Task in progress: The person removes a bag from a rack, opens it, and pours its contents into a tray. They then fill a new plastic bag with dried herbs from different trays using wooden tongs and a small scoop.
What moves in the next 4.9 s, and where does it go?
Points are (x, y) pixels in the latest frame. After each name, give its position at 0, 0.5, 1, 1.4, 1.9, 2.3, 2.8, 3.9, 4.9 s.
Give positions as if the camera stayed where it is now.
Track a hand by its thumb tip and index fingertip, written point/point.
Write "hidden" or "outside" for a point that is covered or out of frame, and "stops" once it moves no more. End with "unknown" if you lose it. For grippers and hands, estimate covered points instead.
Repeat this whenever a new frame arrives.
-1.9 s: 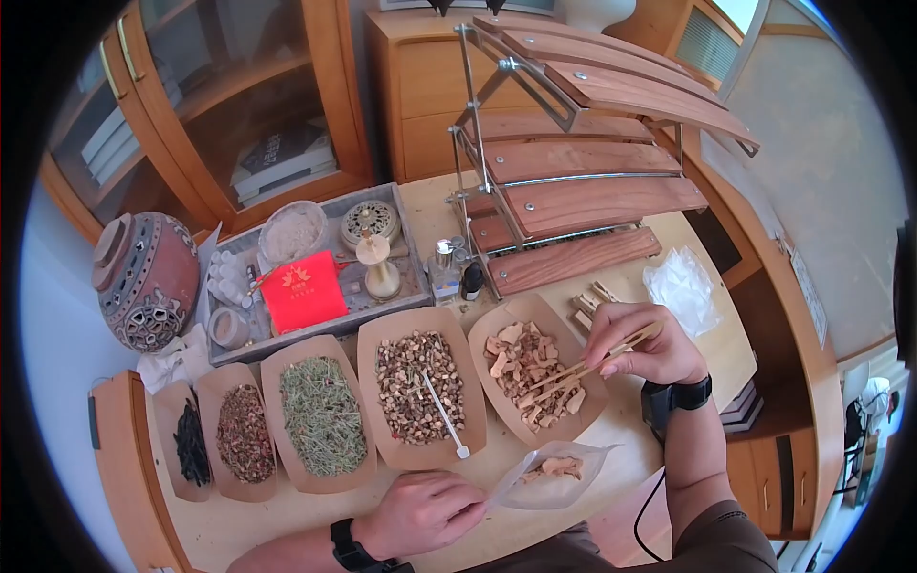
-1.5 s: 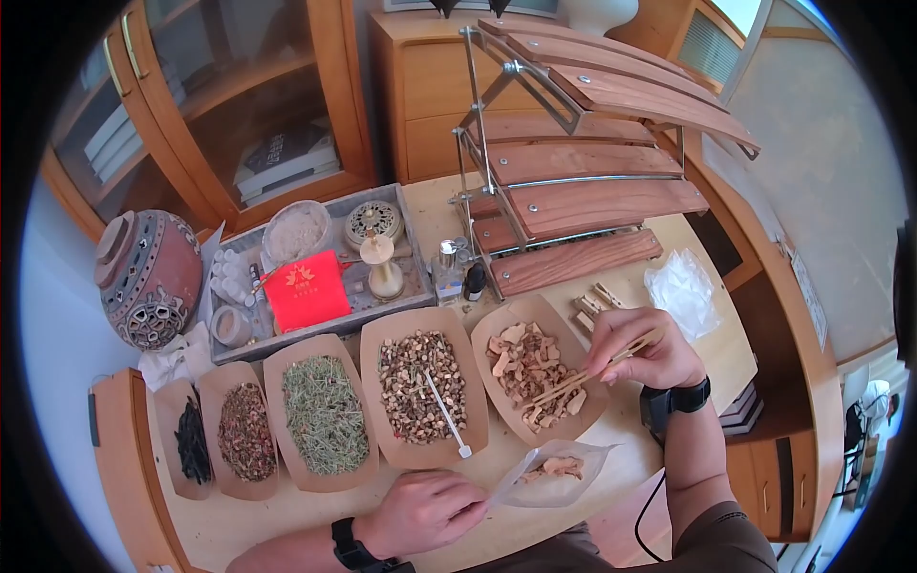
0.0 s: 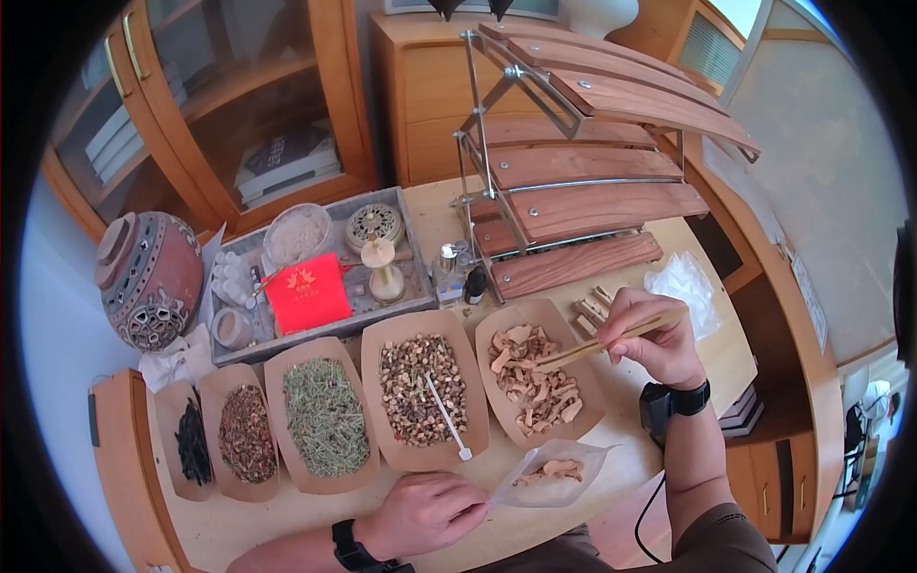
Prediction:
wooden tongs: (605, 341) (604, 337) (602, 334) (605, 329) (605, 335) (610, 328) (613, 321) (607, 312) (651, 374)

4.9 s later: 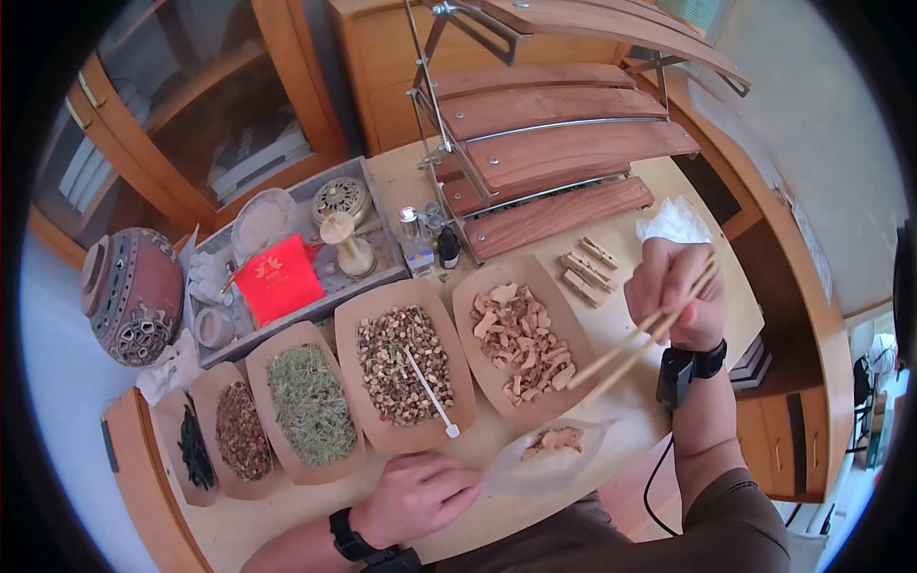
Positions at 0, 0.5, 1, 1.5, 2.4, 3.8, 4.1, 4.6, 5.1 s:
wooden tongs: (645, 335) (593, 308) (590, 308) (590, 287) (572, 286) (565, 282) stops
right hand: (691, 322)/(670, 305) (593, 324)/(587, 308) (595, 323)/(588, 310) (594, 301)/(589, 285) (575, 300)/(568, 283) (569, 290)/(558, 278) (575, 292)/(563, 281) (577, 290)/(566, 279) (569, 295)/(559, 282)

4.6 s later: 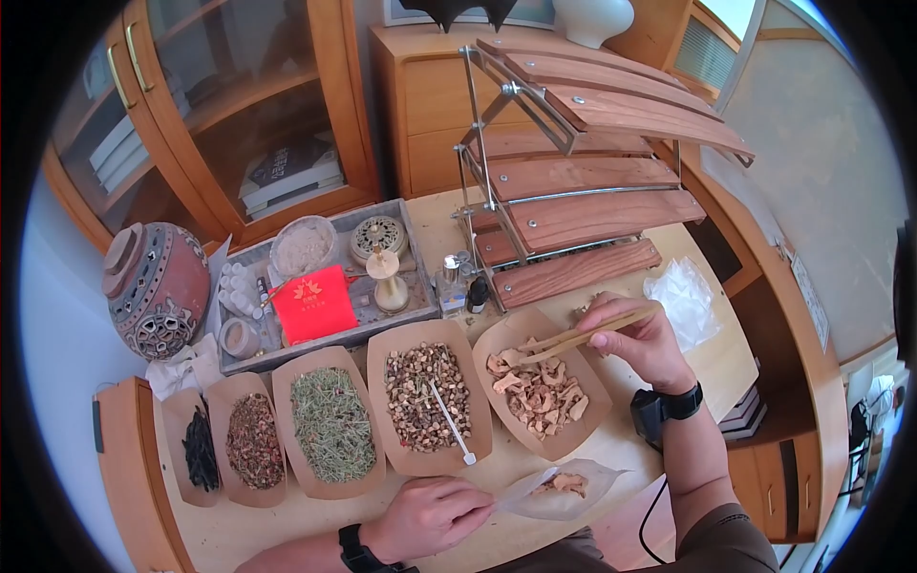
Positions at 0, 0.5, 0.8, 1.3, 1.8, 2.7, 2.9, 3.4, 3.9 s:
wooden tongs: (583, 335) (579, 336) (585, 335) (582, 336) (586, 355) (601, 343) (597, 344) (608, 330) (683, 440)
tan dried herb slice: hidden hidden hidden hidden hidden (520, 344) (524, 348) (539, 345) (590, 478)
right hand: (591, 340)/(582, 329) (584, 343)/(576, 332) (588, 346)/(582, 336) (583, 344)/(574, 332) (593, 372)/(582, 359) (602, 354)/(601, 343) (601, 354)/(598, 341) (609, 341)/(608, 331) (702, 448)/(701, 436)

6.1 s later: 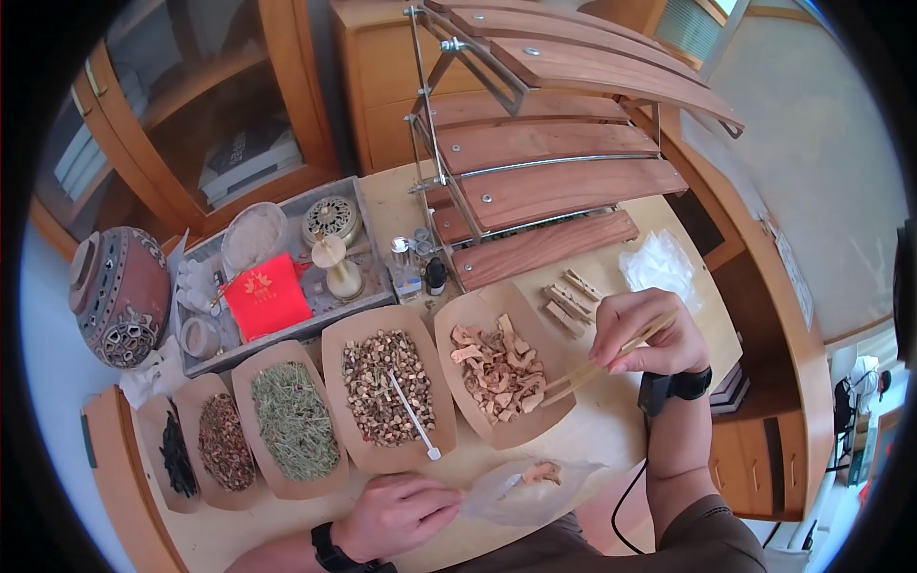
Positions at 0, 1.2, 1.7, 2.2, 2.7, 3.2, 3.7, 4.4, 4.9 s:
wooden tongs: (605, 362) (585, 363) (587, 378) (583, 370) (575, 380) (577, 392) (578, 398) (571, 388) (567, 371)
right hand: (610, 374)/(606, 362) (589, 378)/(586, 363) (592, 396)/(586, 382) (588, 386)/(583, 374) (583, 397)/(576, 383) (593, 408)/(583, 394) (590, 418)/(580, 406) (580, 403)/(570, 390) (575, 385)/(569, 369)

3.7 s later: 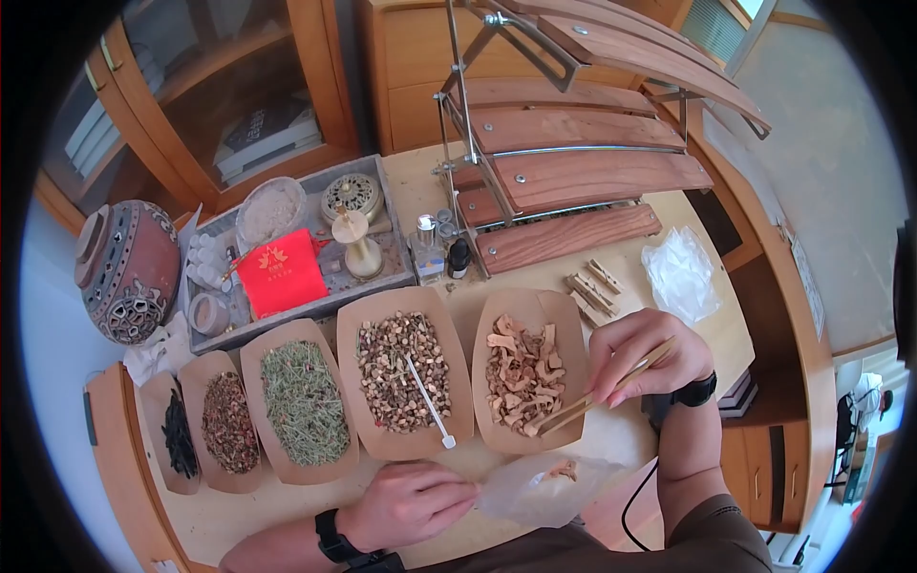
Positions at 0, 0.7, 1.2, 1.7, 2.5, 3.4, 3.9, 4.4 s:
wooden tongs: (602, 390) (595, 379) (592, 361) (594, 373) (600, 357) (590, 373) (598, 381) (600, 381)
right hand: (612, 410)/(604, 398) (603, 395)/(594, 381) (599, 376)/(593, 359) (601, 392)/(590, 379) (609, 373)/(604, 356) (599, 389)/(589, 378) (605, 398)/(598, 387) (605, 399)/(596, 387)

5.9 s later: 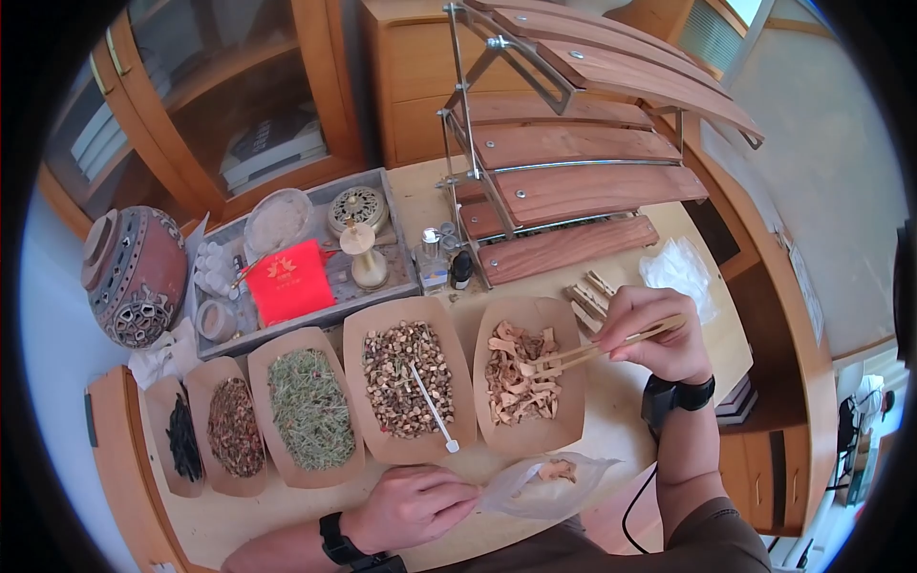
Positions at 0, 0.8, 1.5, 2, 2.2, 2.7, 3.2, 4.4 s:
wooden tongs: (605, 347) (646, 412) (648, 401) (616, 318) (603, 321) (596, 328) (587, 336) (592, 356)
tan dried herb slice: (527, 368) (575, 473) hidden hidden hidden hidden hidden hidden
right hand: (606, 362)/(607, 346) (679, 412)/(664, 400) (683, 399)/(668, 392) (628, 328)/(626, 314) (605, 332)/(604, 317) (596, 342)/(597, 327) (588, 352)/(585, 336) (598, 370)/(594, 350)

